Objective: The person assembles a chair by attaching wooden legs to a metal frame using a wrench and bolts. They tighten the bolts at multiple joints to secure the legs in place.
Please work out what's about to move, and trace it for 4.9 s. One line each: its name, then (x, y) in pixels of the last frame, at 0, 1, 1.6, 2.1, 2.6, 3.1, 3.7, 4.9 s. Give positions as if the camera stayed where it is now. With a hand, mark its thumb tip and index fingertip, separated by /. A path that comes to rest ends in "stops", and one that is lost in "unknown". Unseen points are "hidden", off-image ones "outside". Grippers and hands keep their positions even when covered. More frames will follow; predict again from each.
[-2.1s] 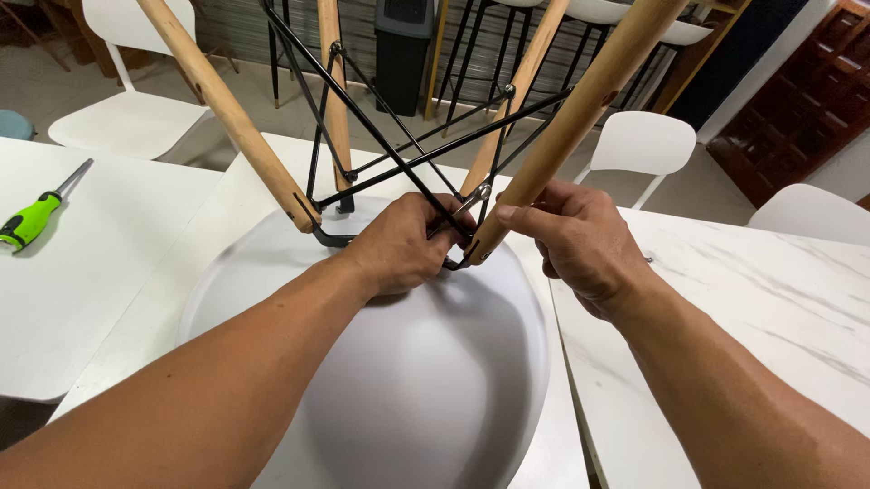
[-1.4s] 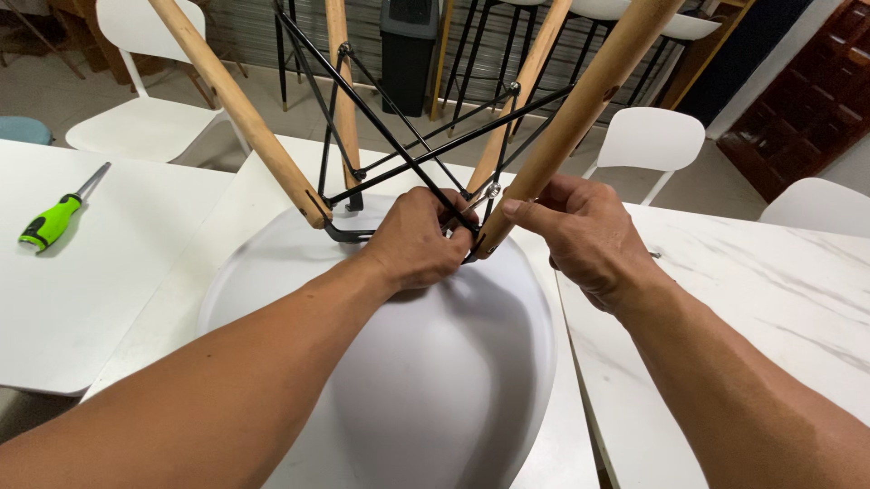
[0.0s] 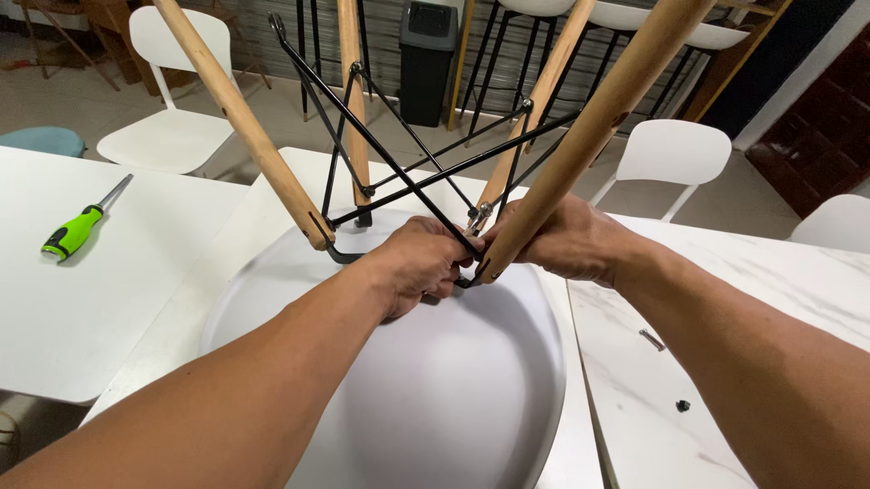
small silver wrench: (477, 221) (440, 205) (379, 254) (411, 254) (545, 293) (547, 317) (485, 322) (457, 253)
silver hex key: hidden hidden (549, 283) (599, 310) (645, 335) (639, 388) (651, 371) (524, 296)
black plastic nut cap: hidden hidden (414, 236) (458, 258) (593, 321) (613, 357) (632, 390) (632, 390)
wooden chair leg: (595, 125) (582, 144) (575, 154) (598, 153) stops
left hand: (484, 238)/(473, 256) (460, 233)/(463, 227) (404, 240)/(411, 242) (445, 259)/(445, 259) (580, 333)/(570, 333) (562, 350)/(564, 359) (476, 352)/(498, 344) (430, 254)/(447, 251)
right hand: (488, 264)/(490, 252) (507, 277)/(506, 229) (496, 293)/(510, 271) (472, 267)/(472, 229) (590, 334)/(597, 321) (629, 389)/(631, 382) (652, 382)/(639, 378) (547, 290)/(530, 307)

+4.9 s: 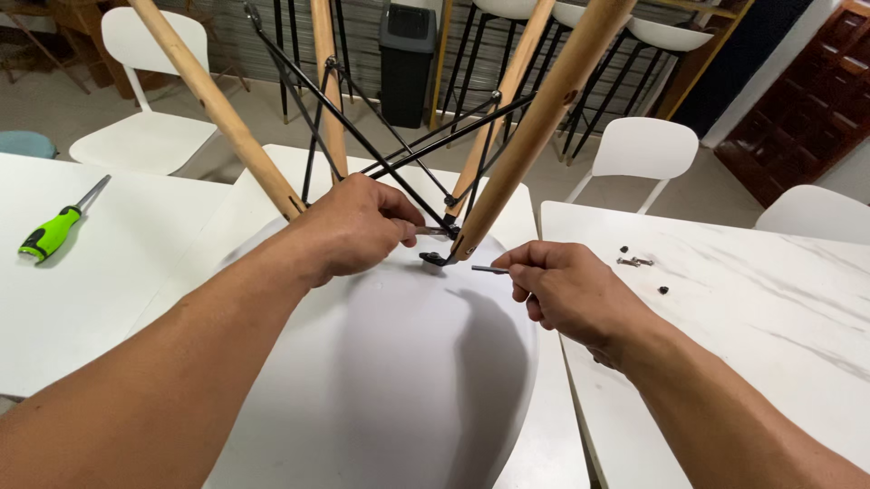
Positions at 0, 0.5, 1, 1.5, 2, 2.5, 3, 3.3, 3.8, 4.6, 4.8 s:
small silver wrench: (428, 231) (355, 240) (362, 239) (425, 235) (426, 236) (434, 233) stops
left hand: (403, 231)/(419, 230) (336, 251)/(361, 247) (346, 242)/(369, 248) (405, 245)/(414, 245) (416, 235)/(426, 244) (397, 247)/(426, 252) (416, 235)/(430, 249) stops
right hand: (512, 263)/(498, 281) (517, 282)/(500, 290) (507, 275)/(501, 291) (513, 274)/(513, 284) (515, 278)/(515, 291) (507, 282)/(507, 299) (496, 275)/(499, 298) (499, 279)/(498, 296) (521, 281)/(503, 285) (498, 289)/(490, 305) (497, 287)/(489, 303)

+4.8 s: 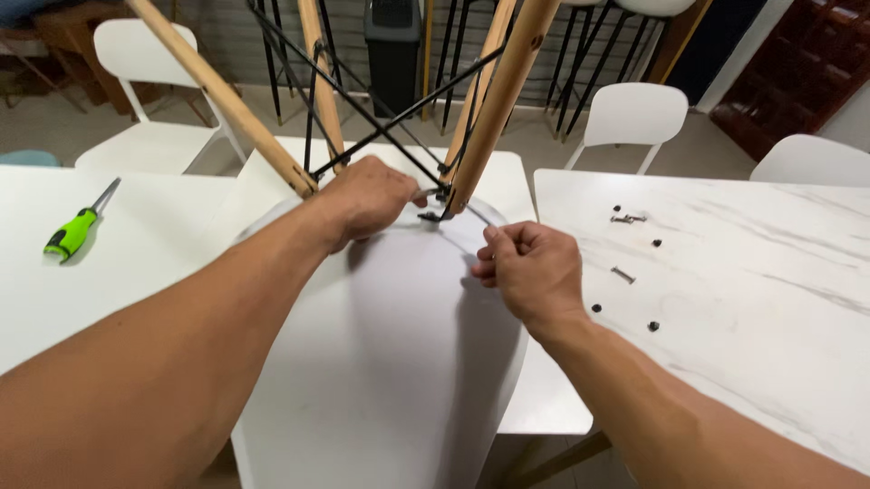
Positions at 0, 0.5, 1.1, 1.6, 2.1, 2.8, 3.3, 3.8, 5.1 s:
left hand: (407, 188)/(427, 204) (409, 188)/(430, 203) (408, 188)/(426, 204) (408, 189)/(423, 209) (408, 182)/(421, 206) (421, 183)/(432, 204) (402, 184)/(415, 204) (433, 191)/(423, 202) (454, 199)/(425, 220)
right hand: (487, 228)/(483, 246) (496, 221)/(474, 238) (475, 237)/(463, 250) (478, 246)/(475, 252) (498, 247)/(514, 267) (503, 229)/(499, 224) (520, 212)/(496, 232) (524, 207)/(510, 227) (485, 238)/(494, 249)

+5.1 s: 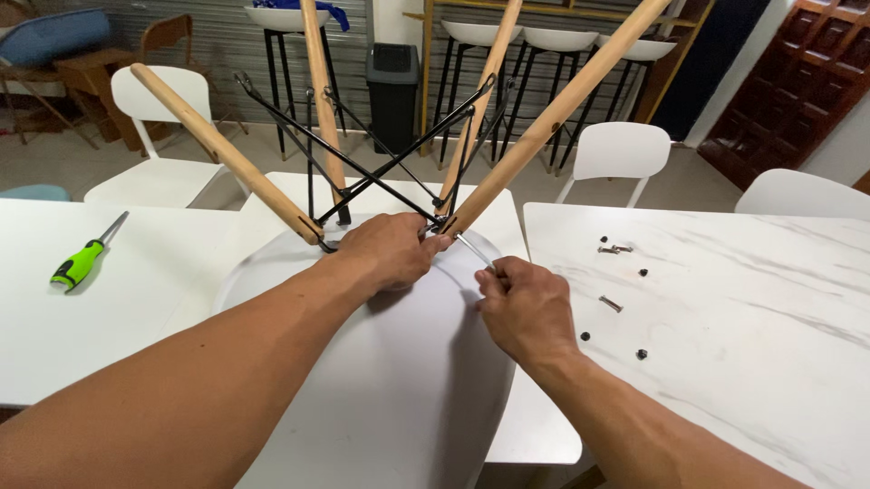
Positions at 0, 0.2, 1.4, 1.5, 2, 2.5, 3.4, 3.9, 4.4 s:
right hand: (478, 275)/(487, 286) (486, 266)/(485, 282) (495, 265)/(499, 262) (499, 254)/(514, 249) (493, 254)/(487, 254) (512, 258)/(492, 272) (522, 253)/(485, 269) (498, 254)/(496, 259) (495, 266)/(493, 262)

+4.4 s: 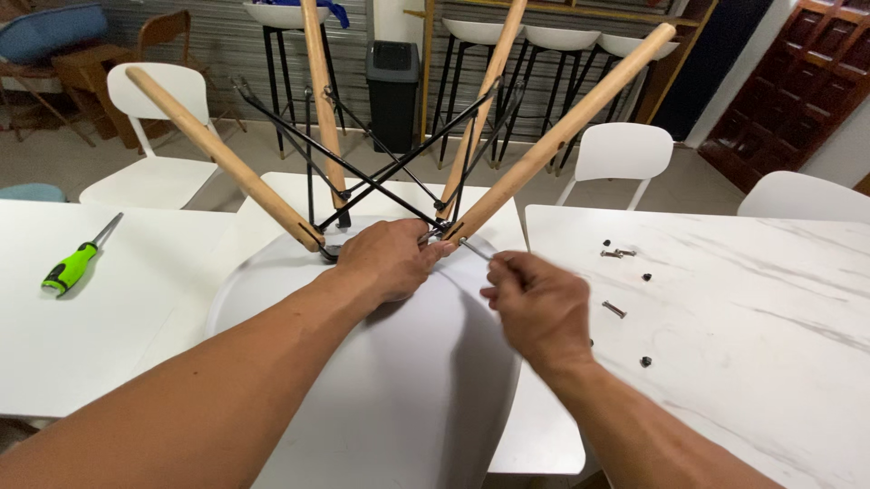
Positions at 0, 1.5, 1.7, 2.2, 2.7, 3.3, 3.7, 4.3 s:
silver hex key: (480, 253) (485, 258) (479, 256) (487, 260) (486, 258) (493, 255) (506, 271) (487, 268)
right hand: (497, 273)/(495, 268) (511, 261)/(493, 280) (498, 274)/(502, 277) (508, 266)/(496, 269) (508, 264)/(501, 257) (503, 271)/(503, 263) (527, 276)/(510, 275) (497, 282)/(498, 289)

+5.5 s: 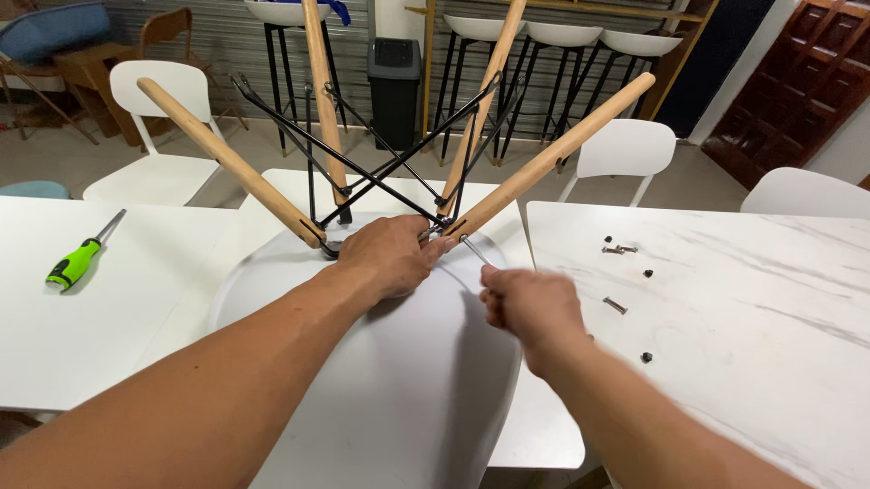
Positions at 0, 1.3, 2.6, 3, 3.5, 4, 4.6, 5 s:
silver hex key: (477, 254) (474, 251) (475, 253) (483, 253) (479, 261) (480, 259) (508, 269) hidden
right hand: (488, 269)/(485, 285) (492, 264)/(474, 270) (489, 263)/(479, 278) (491, 243)/(479, 259) (492, 255)/(467, 271) (513, 260)/(463, 261) (506, 252)/(480, 258) (488, 220)/(480, 240)

